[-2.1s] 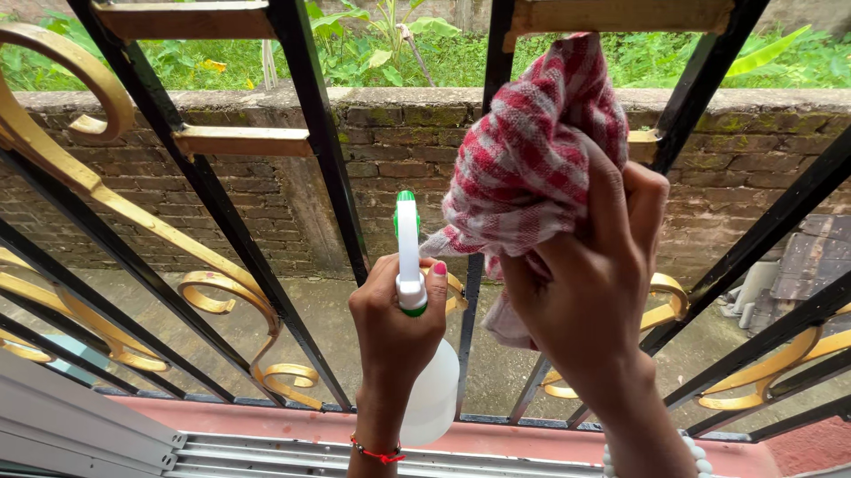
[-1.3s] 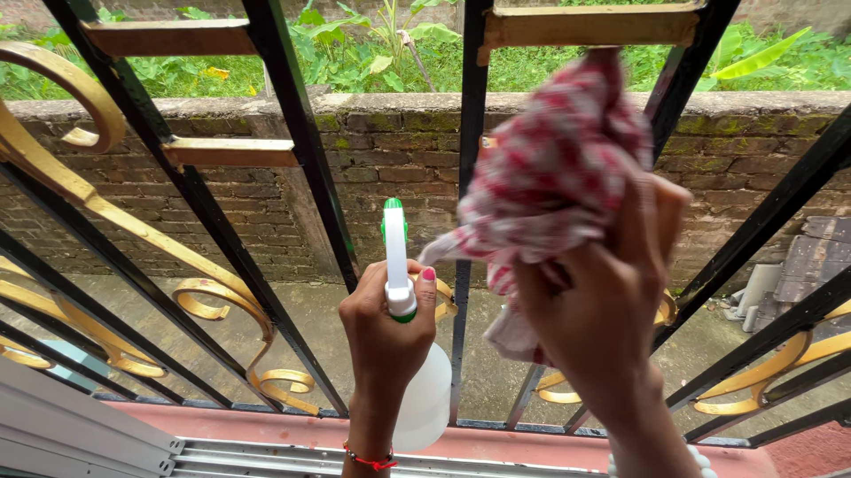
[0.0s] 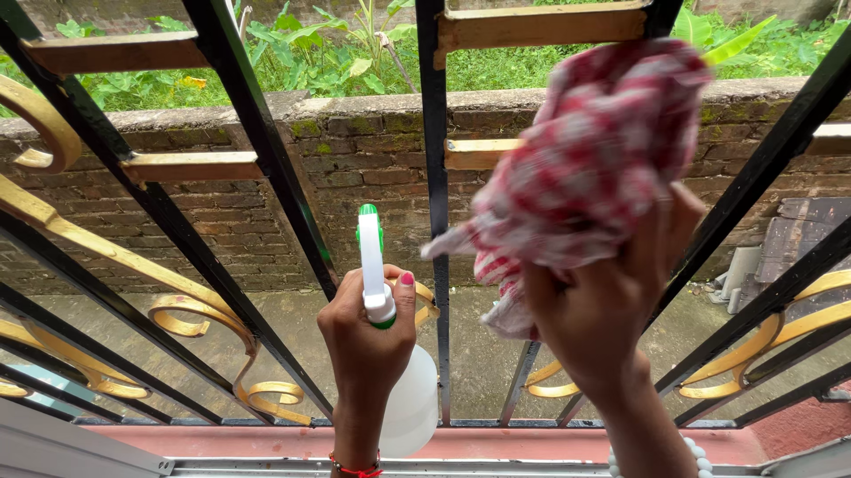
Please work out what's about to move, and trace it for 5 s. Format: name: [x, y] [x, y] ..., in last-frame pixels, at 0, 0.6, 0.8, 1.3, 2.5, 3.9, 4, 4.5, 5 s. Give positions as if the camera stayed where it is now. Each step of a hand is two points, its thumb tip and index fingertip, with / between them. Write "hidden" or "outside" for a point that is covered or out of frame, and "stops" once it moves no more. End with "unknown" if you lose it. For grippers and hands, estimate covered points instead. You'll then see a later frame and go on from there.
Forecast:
red and white checkered cloth: [585, 173] [659, 148] [627, 146] [654, 142] [629, 150] [612, 191] [665, 166] [632, 158] [617, 200]
right hand: [526, 231]/[550, 212] [553, 196]/[586, 174] [541, 202]/[574, 173] [551, 193]/[586, 173] [539, 199]/[577, 170] [538, 238]/[598, 200] [563, 214]/[615, 180] [547, 206]/[593, 174] [532, 232]/[586, 210]

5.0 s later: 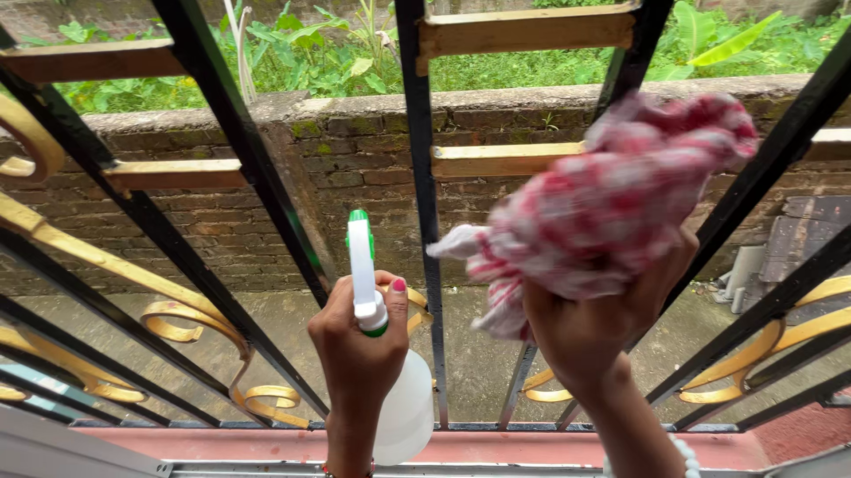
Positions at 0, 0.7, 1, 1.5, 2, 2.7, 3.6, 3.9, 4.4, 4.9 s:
red and white checkered cloth: [605, 206] [498, 148] [465, 143] [633, 161] [467, 166] [585, 172] [629, 190] [607, 181] [434, 183] [569, 176]
right hand: [521, 238]/[574, 216] [455, 228]/[486, 204] [427, 228]/[449, 213] [536, 211]/[571, 196] [430, 242]/[451, 225] [514, 212]/[550, 195] [573, 231]/[596, 224] [529, 229]/[565, 202] [408, 267]/[418, 236] [510, 219]/[531, 217]

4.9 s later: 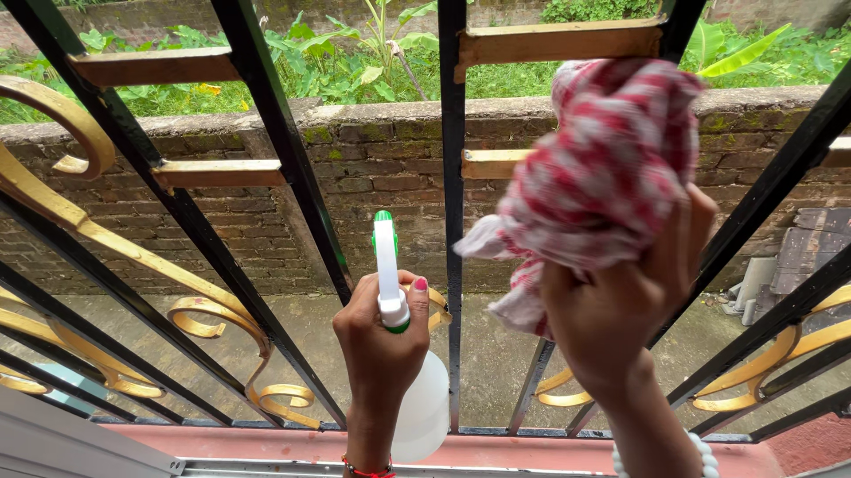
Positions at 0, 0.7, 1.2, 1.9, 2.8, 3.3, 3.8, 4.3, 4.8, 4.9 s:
red and white checkered cloth: [598, 179] [661, 204] [505, 188] [630, 203] [681, 218] [559, 178] [579, 191] [620, 207] [539, 185] [530, 192]
right hand: [538, 221]/[559, 218] [590, 239]/[607, 225] [458, 262]/[470, 237] [565, 233]/[583, 224] [618, 247]/[641, 240] [471, 235]/[498, 209] [501, 227]/[547, 193] [551, 225]/[584, 205] [459, 231]/[479, 207] [455, 241]/[461, 224]

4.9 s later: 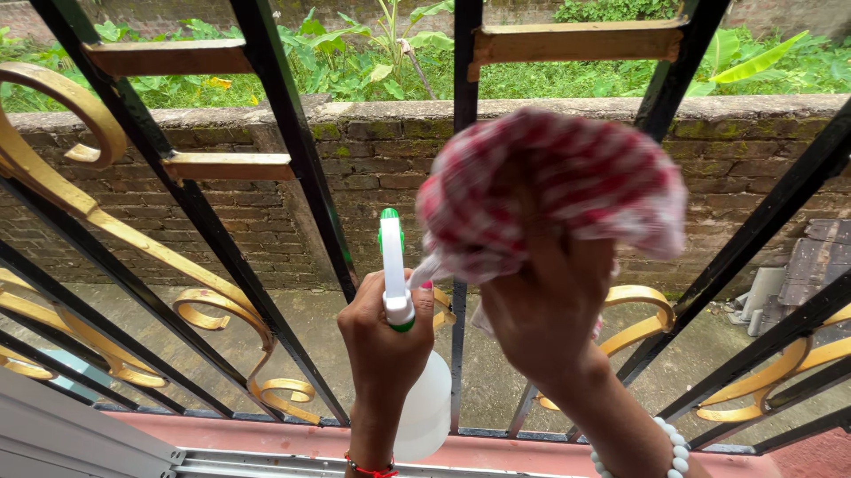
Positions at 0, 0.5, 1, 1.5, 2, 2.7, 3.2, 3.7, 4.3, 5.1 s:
red and white checkered cloth: [539, 193] [610, 197] [493, 203] [590, 184] [572, 182] [536, 199] [585, 181] [605, 196] [541, 207] [553, 205]
right hand: [460, 241]/[466, 223] [539, 208]/[568, 190] [436, 255]/[455, 234] [518, 212]/[539, 195] [496, 225]/[522, 202] [472, 250]/[500, 223] [505, 217]/[533, 203] [536, 219]/[560, 206] [478, 259]/[497, 236] [493, 256]/[513, 233]

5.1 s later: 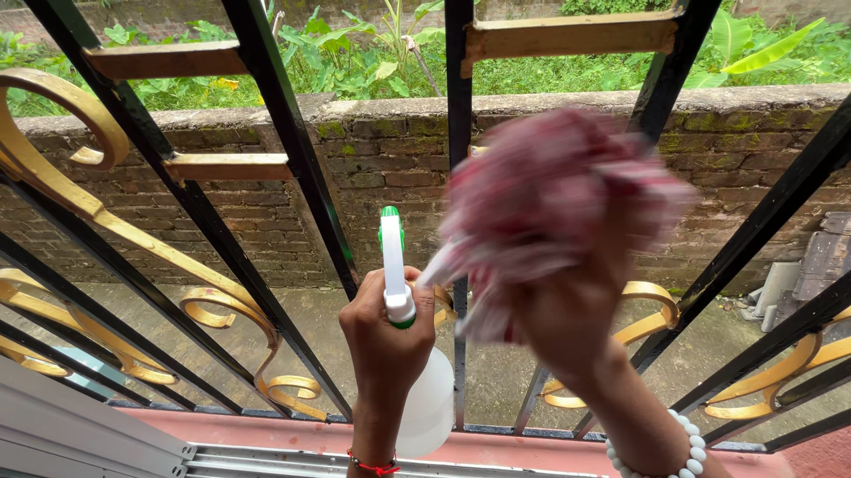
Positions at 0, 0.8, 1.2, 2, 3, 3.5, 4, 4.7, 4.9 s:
red and white checkered cloth: [552, 202] [567, 193] [604, 180] [595, 172] [495, 198] [594, 184] [638, 197] [693, 251] [614, 227]
right hand: [492, 254]/[512, 231] [492, 239]/[510, 214] [521, 206]/[540, 194] [512, 212]/[535, 192] [447, 266]/[465, 247] [509, 233]/[526, 219] [556, 219]/[565, 194] [618, 224]/[660, 198] [556, 241]/[583, 222]

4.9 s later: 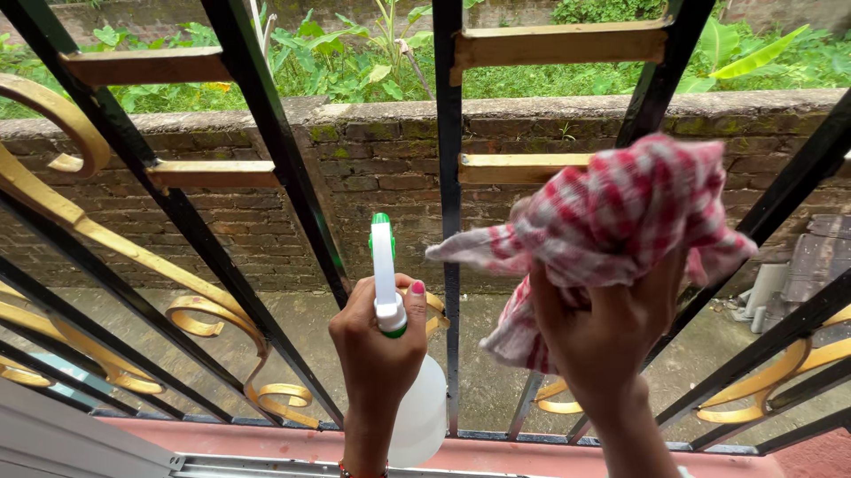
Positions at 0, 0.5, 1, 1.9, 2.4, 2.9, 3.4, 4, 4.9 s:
red and white checkered cloth: [605, 232] [579, 320] [591, 362] [588, 291] [604, 263] [591, 283] [642, 291] [597, 235] [607, 228]
right hand: [547, 246]/[574, 227] [524, 345]/[549, 323] [592, 406]/[592, 347] [593, 323]/[612, 293] [538, 259]/[649, 254] [554, 307]/[607, 274] [599, 302]/[643, 276] [556, 257]/[557, 225] [568, 252]/[568, 217]

